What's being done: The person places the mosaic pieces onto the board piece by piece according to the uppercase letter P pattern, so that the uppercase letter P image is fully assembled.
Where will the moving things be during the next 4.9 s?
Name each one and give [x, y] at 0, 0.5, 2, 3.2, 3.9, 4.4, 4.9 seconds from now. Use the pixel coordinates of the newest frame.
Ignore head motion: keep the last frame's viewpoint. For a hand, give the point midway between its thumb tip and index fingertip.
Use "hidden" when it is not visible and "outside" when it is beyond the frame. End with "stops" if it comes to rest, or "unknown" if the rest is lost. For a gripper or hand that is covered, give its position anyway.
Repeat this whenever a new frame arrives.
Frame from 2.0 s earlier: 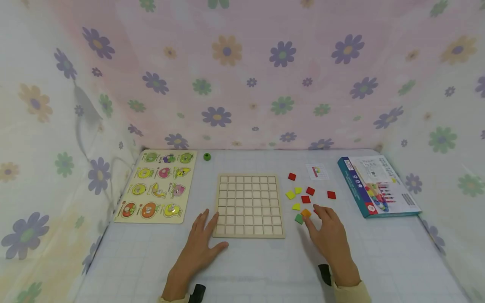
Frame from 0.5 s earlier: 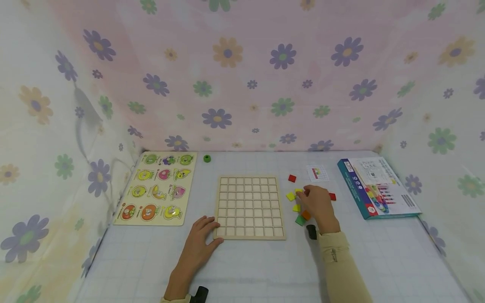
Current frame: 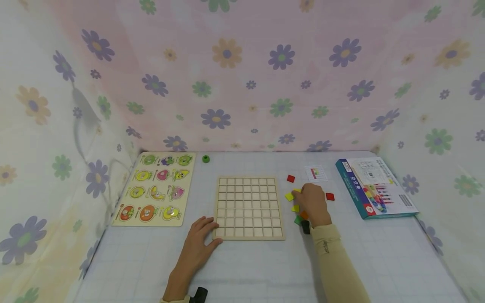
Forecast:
yellow square tile: hidden hidden [272, 181] [254, 188] stops
right hand: [301, 196] [303, 195] [277, 183] [257, 189] stops

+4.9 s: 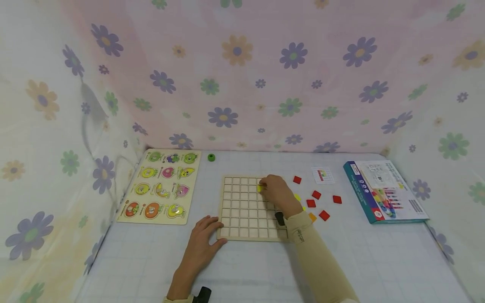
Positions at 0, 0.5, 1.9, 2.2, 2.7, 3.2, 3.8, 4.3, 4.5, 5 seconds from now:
orange square tile: [312, 217] [312, 217] [312, 217] [311, 217] [311, 216] [311, 215] [297, 204] [281, 197] [274, 193] [259, 189]
right hand: [264, 189] [281, 189] [320, 222] [319, 221] [319, 222] [318, 220] [303, 206] [287, 200] [280, 197] [264, 192]

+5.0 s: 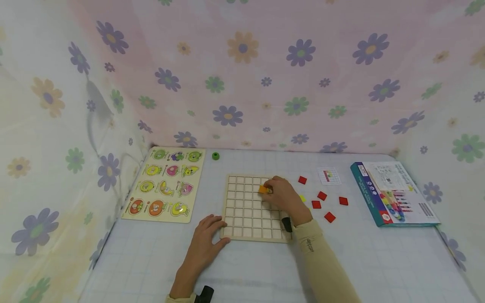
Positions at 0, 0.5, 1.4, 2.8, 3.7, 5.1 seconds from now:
right hand: [268, 192] [264, 190] [263, 190] [261, 189] [261, 190] [313, 185]

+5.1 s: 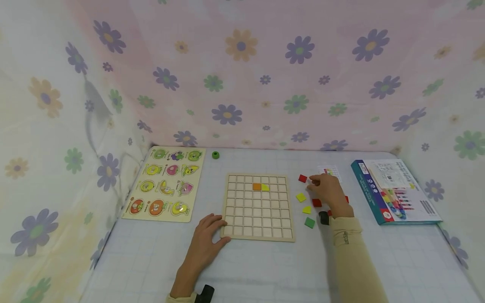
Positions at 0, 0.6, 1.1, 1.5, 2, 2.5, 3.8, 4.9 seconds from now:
red square tile: [302, 178] [302, 178] [303, 178] [301, 178] [301, 177] [290, 174] [249, 184] [248, 186]
right hand: [314, 184] [312, 184] [309, 181] [309, 182] [308, 181] [297, 178] [255, 186] [254, 187]

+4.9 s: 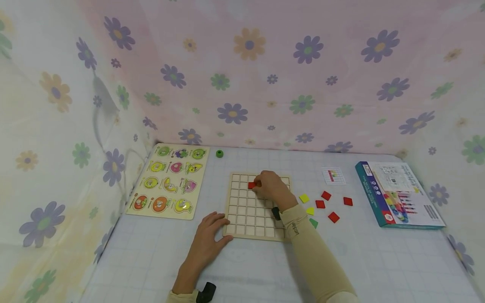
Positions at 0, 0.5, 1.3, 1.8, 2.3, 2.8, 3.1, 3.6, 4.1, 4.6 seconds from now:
right hand: [258, 187] [258, 187] [260, 186] [277, 184] [315, 197] [341, 213] [344, 218] [341, 221] [341, 221] [337, 216]

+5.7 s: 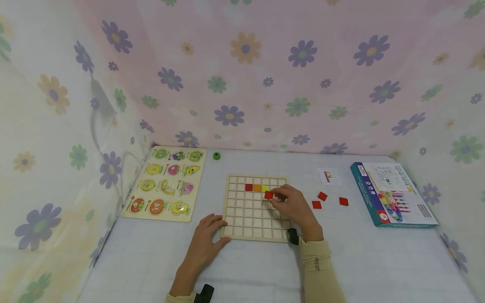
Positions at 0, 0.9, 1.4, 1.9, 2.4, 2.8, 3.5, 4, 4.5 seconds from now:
red square tile: [269, 195] [250, 193] stops
right hand: [275, 199] [257, 196] [255, 196] [255, 196] [254, 196] [254, 196] [255, 196] [278, 194] [323, 199]

